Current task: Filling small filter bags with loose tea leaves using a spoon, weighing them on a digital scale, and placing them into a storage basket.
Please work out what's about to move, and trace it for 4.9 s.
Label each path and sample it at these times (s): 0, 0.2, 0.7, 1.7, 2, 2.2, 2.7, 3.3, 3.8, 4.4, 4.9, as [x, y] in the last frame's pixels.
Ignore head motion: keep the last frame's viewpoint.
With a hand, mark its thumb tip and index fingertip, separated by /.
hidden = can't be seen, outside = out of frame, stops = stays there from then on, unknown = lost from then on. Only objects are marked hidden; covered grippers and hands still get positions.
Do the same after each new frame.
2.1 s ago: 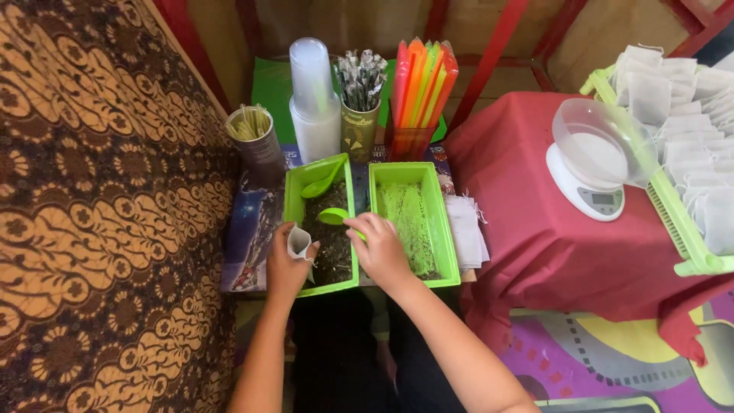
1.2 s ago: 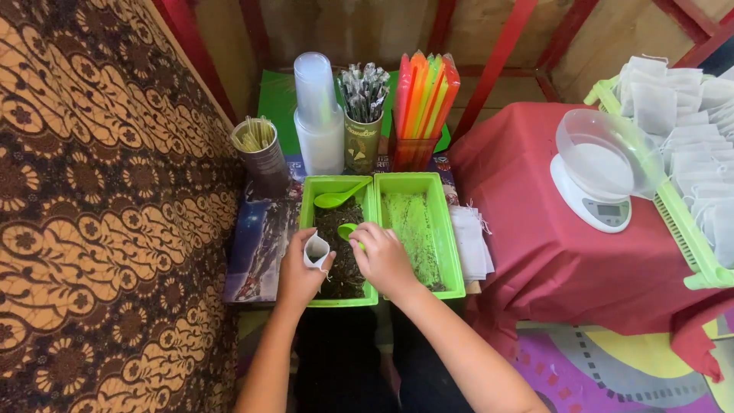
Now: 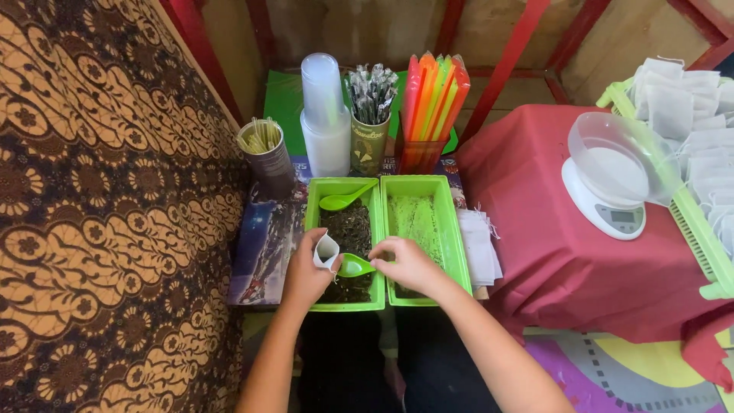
green plastic spoon: [364, 266] [362, 267] [362, 267] [362, 267] [362, 267] [362, 267] [353, 255] [353, 218] [352, 215] [370, 251] [376, 256]
green plastic spoon: [344, 198] [344, 198] [342, 201] [413, 200] stops
left hand: [343, 259]/[325, 233] [344, 259]/[327, 234] [338, 263]/[323, 236] [341, 265]/[326, 238] [341, 264]/[324, 236] [342, 263]/[324, 235] [339, 252]/[320, 226] [338, 254]/[318, 230] [338, 255]/[318, 231] [344, 255]/[325, 230] [358, 264]/[339, 229]
right hand: [375, 263]/[369, 259] [375, 251]/[374, 247] [366, 195]/[361, 192] [435, 199]/[432, 199] [389, 229]/[391, 230] [379, 273]/[377, 259] [361, 253]/[355, 246] [361, 229]/[353, 220] [358, 226]/[351, 217] [377, 258]/[371, 250] [389, 261]/[383, 253]

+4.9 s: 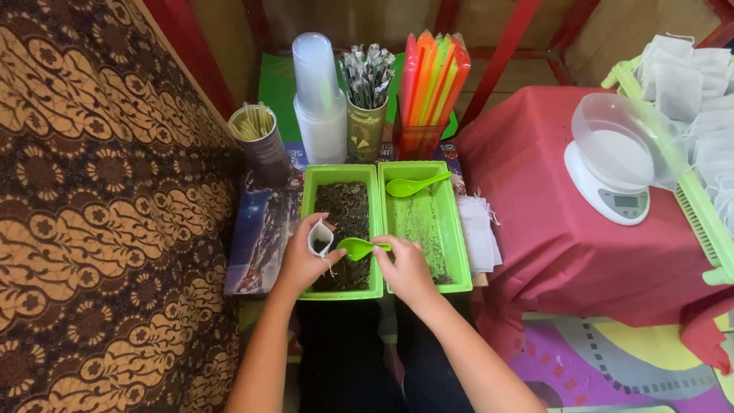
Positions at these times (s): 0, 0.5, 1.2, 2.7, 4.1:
green plastic spoon: [362, 247] [374, 232] [349, 234] hidden [348, 253]
white drawstring filter bag: [321, 239] [323, 239] [321, 241] [367, 239] [423, 294]
left hand: [345, 254]/[326, 219] [343, 256]/[328, 219] [337, 255]/[323, 217] [383, 268]/[352, 216] [388, 289]/[419, 276]
right hand: [376, 252]/[370, 244] [401, 233]/[393, 226] [362, 254]/[354, 244] [387, 257]/[389, 253] [450, 308]/[441, 298]

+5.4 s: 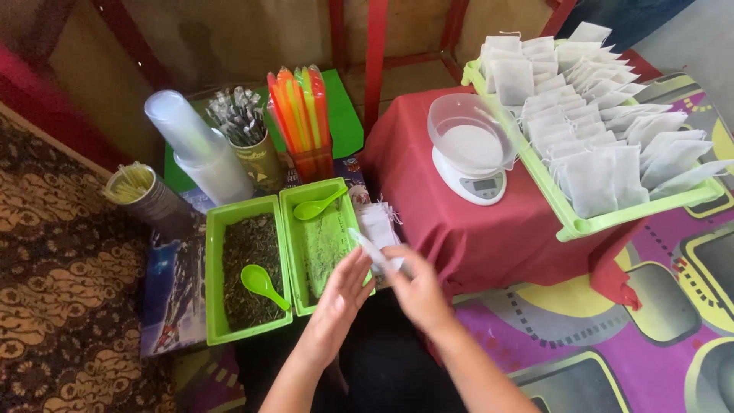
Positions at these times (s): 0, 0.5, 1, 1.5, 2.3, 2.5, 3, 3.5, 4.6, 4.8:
white drawstring filter bag: [375, 254] [482, 108] [468, 126] [468, 127] [469, 129] [469, 129] [473, 113] [554, 65] [520, 82] hidden
left hand: [343, 300]/[360, 251] [351, 308]/[355, 284] [349, 289]/[341, 263] [379, 300]/[382, 270] [378, 302]/[377, 271] [376, 303]/[375, 271] [375, 304]/[372, 272] [376, 308]/[373, 274] [369, 295]/[357, 298] [362, 296]/[352, 300]
right hand: [383, 264]/[380, 253] [491, 117]/[503, 90] [486, 139]/[492, 85] [482, 136]/[491, 89] [491, 117]/[498, 81] [490, 117]/[494, 82] [493, 104]/[490, 105] [586, 56]/[578, 48] [539, 73]/[548, 48] [506, 84]/[513, 111]

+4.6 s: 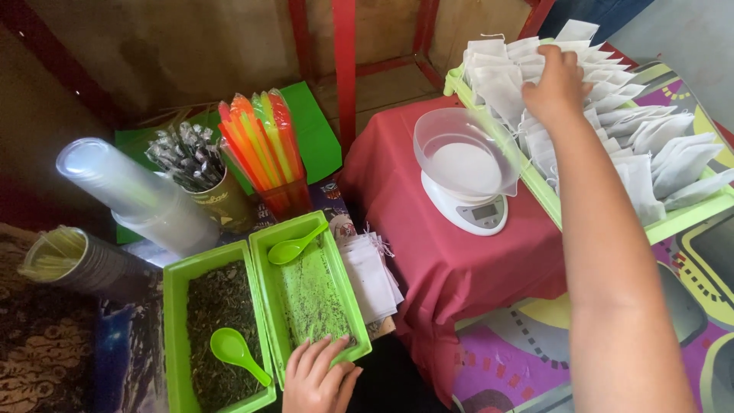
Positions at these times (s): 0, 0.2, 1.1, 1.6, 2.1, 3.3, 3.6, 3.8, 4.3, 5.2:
white drawstring filter bag: hidden hidden [363, 282] [363, 281] [325, 309] outside [218, 407] [203, 374] [199, 400] [173, 405]
left hand: [363, 366]/[350, 371] [355, 371]/[343, 378] [281, 401]/outside [287, 402]/[289, 401] [281, 408]/[275, 384] outside [223, 409]/[219, 405] [209, 395]/[172, 370] [245, 391]/[195, 364] [222, 392]/[131, 379]
right hand: [528, 84]/[536, 55] [495, 100]/[504, 128] [369, 256]/[358, 242] [360, 269]/[364, 269] [342, 311]/[339, 285] outside [230, 408]/[239, 388] [232, 372]/[236, 363] outside outside

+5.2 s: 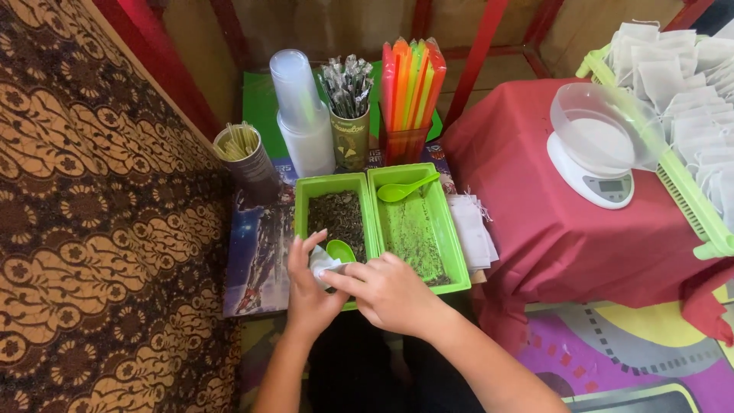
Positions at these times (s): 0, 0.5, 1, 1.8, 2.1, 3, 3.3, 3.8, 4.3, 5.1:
green plastic spoon: [342, 252] [342, 252] [347, 264] [340, 254] [340, 254] [348, 262] [351, 263] [347, 244] [333, 195] [345, 210]
white drawstring filter bag: [325, 266] [320, 267] [318, 259] [331, 279] [335, 284] [304, 260] [310, 261] [315, 258] stops
left hand: [348, 276]/[299, 236] [334, 262]/[294, 240] [327, 260]/[291, 232] [341, 284]/[334, 246] [347, 285]/[335, 253] [331, 262]/[307, 243] [336, 264]/[310, 243] stops
right hand: [357, 293]/[324, 277] [338, 305]/[315, 289] [357, 283]/[361, 262] [349, 283]/[336, 285] [346, 291]/[345, 277] [364, 287]/[371, 275] [364, 289]/[368, 274] [356, 243]/[355, 236] [341, 208]/[334, 200] [362, 205]/[352, 207]

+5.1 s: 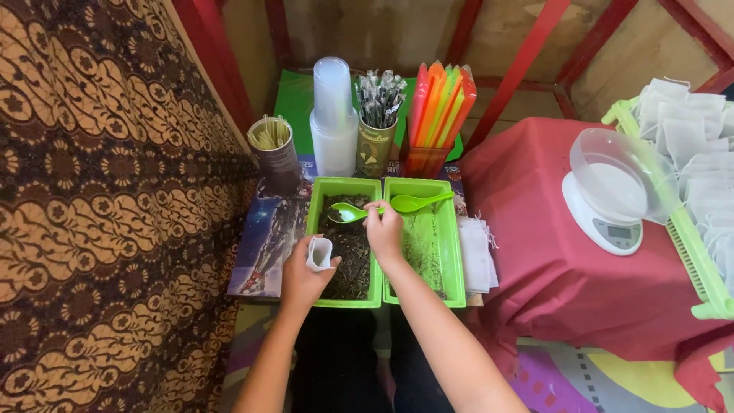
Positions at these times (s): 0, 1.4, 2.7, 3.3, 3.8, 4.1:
green plastic spoon: [356, 213] [358, 203] [374, 196] [364, 206] [351, 207] [351, 206]
white drawstring filter bag: [320, 254] [323, 219] [331, 213] stops
left hand: [341, 259]/[320, 237] [339, 229]/[317, 210] [348, 221]/[324, 203] stops
right hand: [372, 211]/[363, 211] [382, 204]/[374, 204] [399, 192]/[387, 193] [388, 201]/[377, 206] [364, 219]/[356, 217] [362, 222]/[354, 218]

